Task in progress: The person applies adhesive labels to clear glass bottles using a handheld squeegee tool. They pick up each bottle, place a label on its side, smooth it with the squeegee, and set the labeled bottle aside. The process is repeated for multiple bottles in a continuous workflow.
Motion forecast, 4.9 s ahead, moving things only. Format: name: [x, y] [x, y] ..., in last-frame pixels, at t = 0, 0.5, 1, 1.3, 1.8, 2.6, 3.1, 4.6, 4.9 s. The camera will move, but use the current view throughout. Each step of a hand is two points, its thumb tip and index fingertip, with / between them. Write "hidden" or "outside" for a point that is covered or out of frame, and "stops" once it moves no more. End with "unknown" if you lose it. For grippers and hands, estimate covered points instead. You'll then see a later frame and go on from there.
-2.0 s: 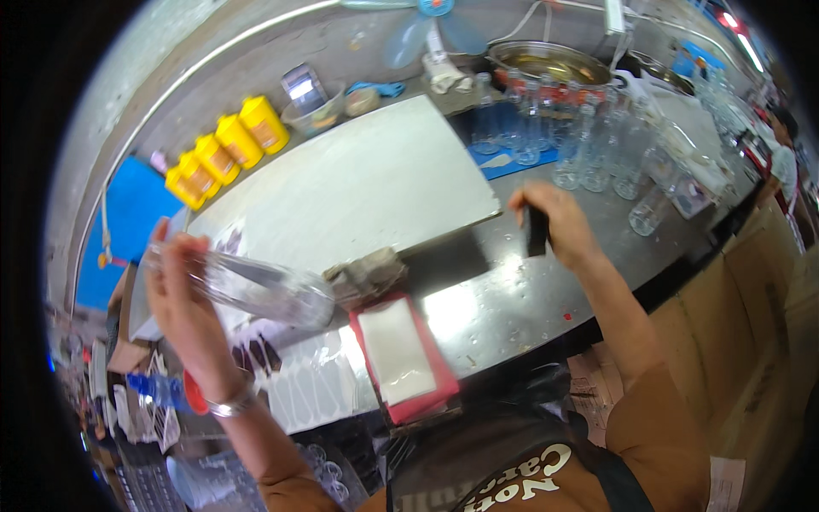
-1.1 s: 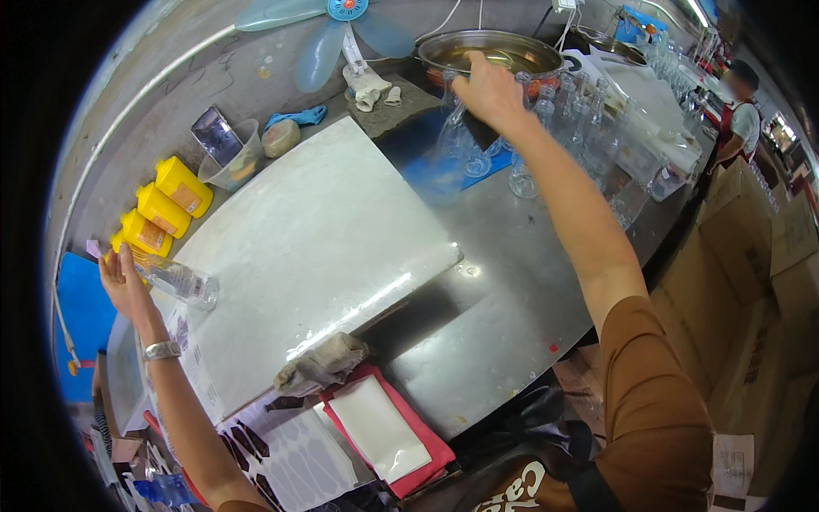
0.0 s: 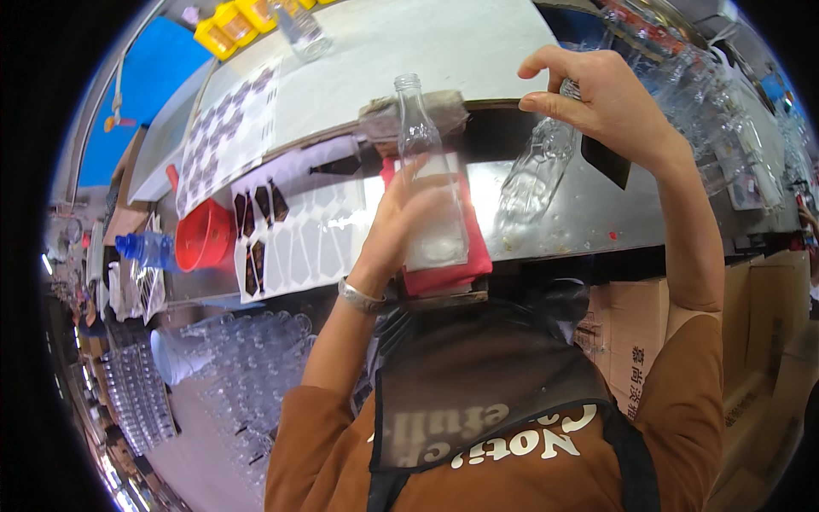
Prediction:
clear glass bottle: [426, 179] [418, 175] [416, 177] [418, 176] [423, 173] [422, 163] [420, 166] [425, 179] [425, 177]
clear glass bottle: [540, 160] [525, 143] [530, 134] stops
black squeegee: [605, 160] [569, 144] [548, 212] hidden hidden hidden hidden [491, 253] [495, 243]
black tie-shaped label: [335, 165] [335, 165] [330, 176] [332, 249] [336, 253] [430, 187] [428, 189] [426, 184] [425, 183]
left hand: [434, 184]/[426, 155] [412, 180]/[408, 159] [365, 204]/[343, 178] [363, 290]/[342, 250] [328, 258]/[336, 248] [425, 216]/[425, 186] [425, 190]/[419, 140] [429, 212]/[397, 167] [430, 213]/[397, 166]
right hand: [528, 95]/[535, 74] [512, 91]/[524, 66] [523, 155]/[525, 126] [468, 245]/[470, 183] [466, 255]/[462, 186] [464, 229]/[465, 176] [445, 210]/[448, 164] [446, 203]/[443, 175] [471, 176]/[455, 178]

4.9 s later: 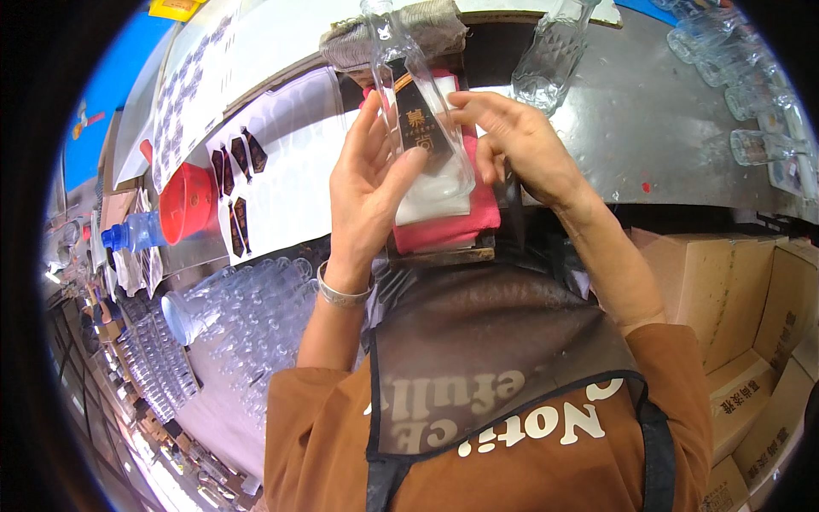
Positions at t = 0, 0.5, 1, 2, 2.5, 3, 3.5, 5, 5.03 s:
black squeegee: [507, 189] [433, 73] [420, 7] [443, 197] [412, 106] [501, 96] [490, 170] [460, 51] [441, 51]
black tie-shaped label: [416, 115] [425, 131] [427, 122] [417, 121] [426, 138] [425, 128] [423, 127] [432, 125] [433, 125]
left hand: [422, 154]/[380, 97] [424, 155]/[379, 97] [431, 156]/[382, 99] [447, 212]/[359, 121] [447, 212]/[367, 124] [397, 48]/[406, 81] [373, 51]/[411, 67] [355, 68]/[393, 70] [339, 70]/[386, 69]
right hand: [476, 106]/[457, 106] [432, 68]/[415, 36] [422, 5]/outside [454, 182]/[426, 169] [439, 100]/[418, 70] [518, 74]/[494, 51] [459, 92]/[416, 41] [471, 55]/[450, 31] [448, 43]/[423, 23]

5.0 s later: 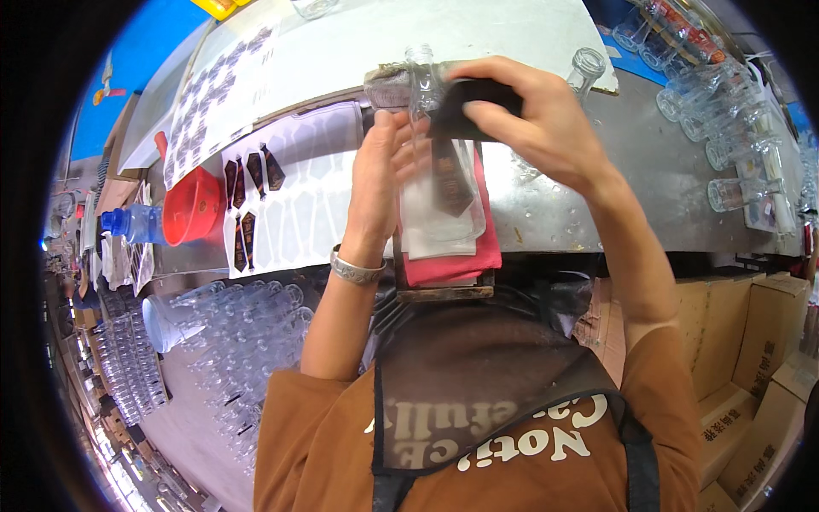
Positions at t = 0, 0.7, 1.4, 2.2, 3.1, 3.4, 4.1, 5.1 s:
black squeegee: [471, 110] [485, 186] [494, 248] [496, 246] [503, 220] [489, 191] [489, 181] [480, 126]
left hand: [378, 110]/[412, 116] [386, 89]/[410, 115] [429, 126]/[425, 123] [434, 130]/[420, 124] [442, 190]/[413, 140] [445, 201]/[411, 144] stops
right hand: [478, 104]/[459, 82] [466, 269]/[447, 258] [452, 187]/[459, 159] [455, 190]/[458, 160] [464, 158]/[464, 146] [442, 123]/[446, 129] [435, 113]/[451, 135] [485, 125]/[473, 91]

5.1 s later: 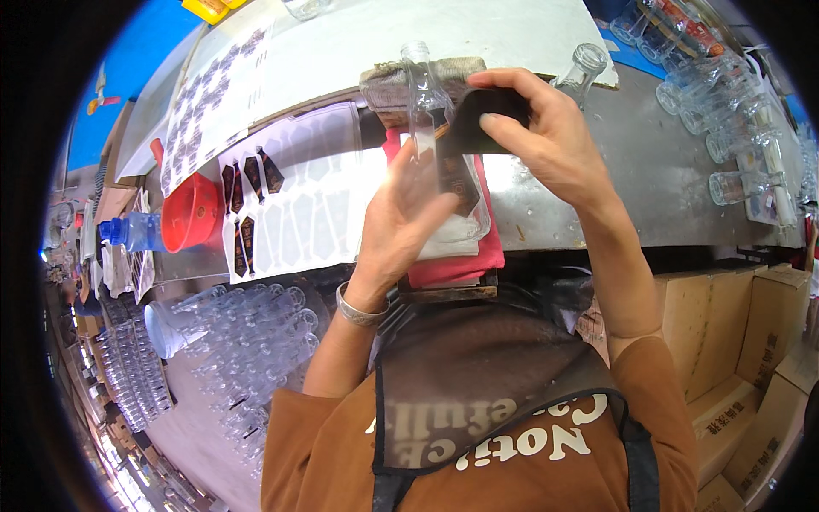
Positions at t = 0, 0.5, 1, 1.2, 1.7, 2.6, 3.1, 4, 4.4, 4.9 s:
clear glass bottle: [439, 154] [435, 146] [440, 153] [441, 155] [441, 153] [447, 138] [452, 142] [437, 140] stops
black squeegee: [481, 123] [456, 218] [441, 83] [450, 80] [452, 140] [535, 263] [532, 251] hidden hidden [512, 272]
black tie-shaped label: [454, 173] [447, 156] [451, 173] [452, 170] [452, 175] [451, 155] [452, 159] [441, 157] hidden hidden
clear barcode label: hidden hidden hidden hidden hidden hidden [210, 101] [278, 112] [444, 163] [440, 159]
left hand: [450, 198]/[414, 140] [401, 113]/[431, 119] [387, 109]/[437, 115] [378, 105]/[425, 116] [462, 244]/[396, 145] [322, 150]/[264, 120] [246, 96]/[227, 99] [279, 129]/[283, 117] [443, 234]/[451, 200] [430, 172]/[426, 121]
right hand: [487, 122]/[474, 88] [469, 208]/[449, 190] [450, 66]/[440, 38] [456, 87]/[434, 64] [484, 150]/[472, 128] [508, 206]/[511, 177] [506, 195]/[506, 166] [475, 230]/[477, 165] [470, 230]/[477, 164] [482, 226]/[481, 164]

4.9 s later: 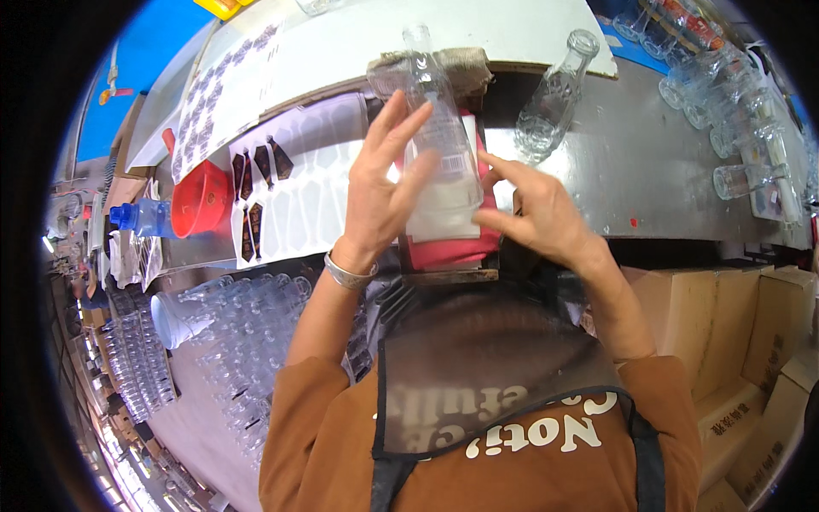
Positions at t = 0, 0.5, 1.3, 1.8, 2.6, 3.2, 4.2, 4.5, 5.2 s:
clear glass bottle: [439, 125] [438, 130] [439, 130] [434, 116] [437, 127] [426, 110] outside [309, 16] [309, 16]
clear glass bottle: [553, 101] [553, 101] [553, 101] [553, 101] [553, 101] [553, 101] [553, 101] [556, 96] [445, 131]
black squeegee: [514, 256] [525, 193] [483, 90] [468, 109] [444, 140] hidden [639, 150] [593, 123] [510, 233]
clear barcode label: [442, 141] [443, 146] [442, 143] [440, 123] [440, 148] [429, 119] outside [307, 7] [307, 7]
left hand: [433, 156]/[429, 107] [442, 160]/[440, 114] [449, 167]/[415, 99] [468, 211]/[382, 140] [449, 222]/[389, 145] [379, 54]/[363, 29] outside outside [449, 158]/[408, 118]
right hand: [484, 210]/[483, 150] [531, 141]/[502, 153] [491, 84]/[481, 55] [443, 205]/[431, 199] [484, 160]/[473, 140] [439, 190]/[434, 186] [626, 75]/[627, 43] [562, 63]/[564, 33] [477, 173]/[480, 128]

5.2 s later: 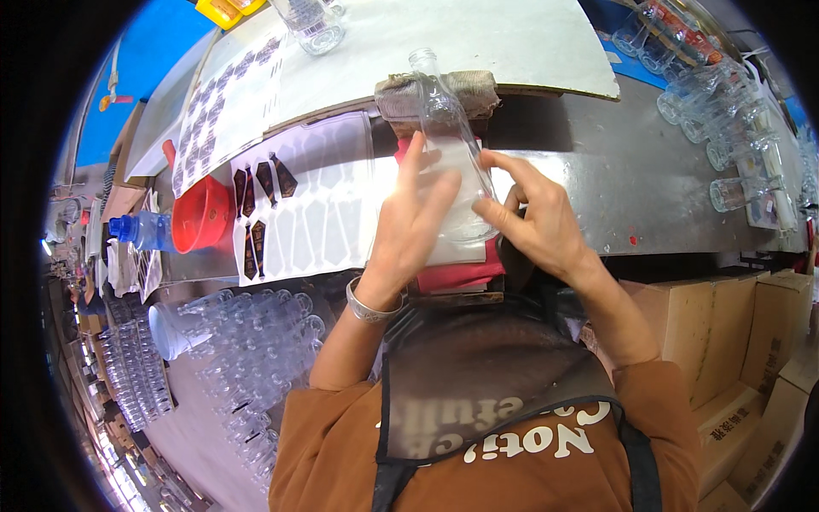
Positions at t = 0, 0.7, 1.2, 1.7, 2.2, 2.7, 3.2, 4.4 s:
black squeegee: [514, 256] [543, 262] [514, 267] [511, 274] [495, 228] [497, 230] [513, 241] [512, 246]
black tie-shaped label: [284, 177] [304, 201] [322, 246] [454, 167] [445, 174] [447, 174] [445, 164] [445, 163]
left hand: [454, 182]/[412, 139] [346, 243]/[315, 218] [319, 272]/[321, 265] [444, 210]/[450, 194] [439, 165]/[444, 115] [443, 166]/[442, 113] [442, 197]/[414, 144] [445, 198]/[414, 144]
right hand: [482, 198]/[485, 152] [518, 212]/[514, 183] [482, 243]/[487, 176] [477, 235]/[478, 178] [457, 184]/[469, 139] [457, 183]/[466, 140] [469, 195]/[467, 156] [470, 194]/[464, 155]

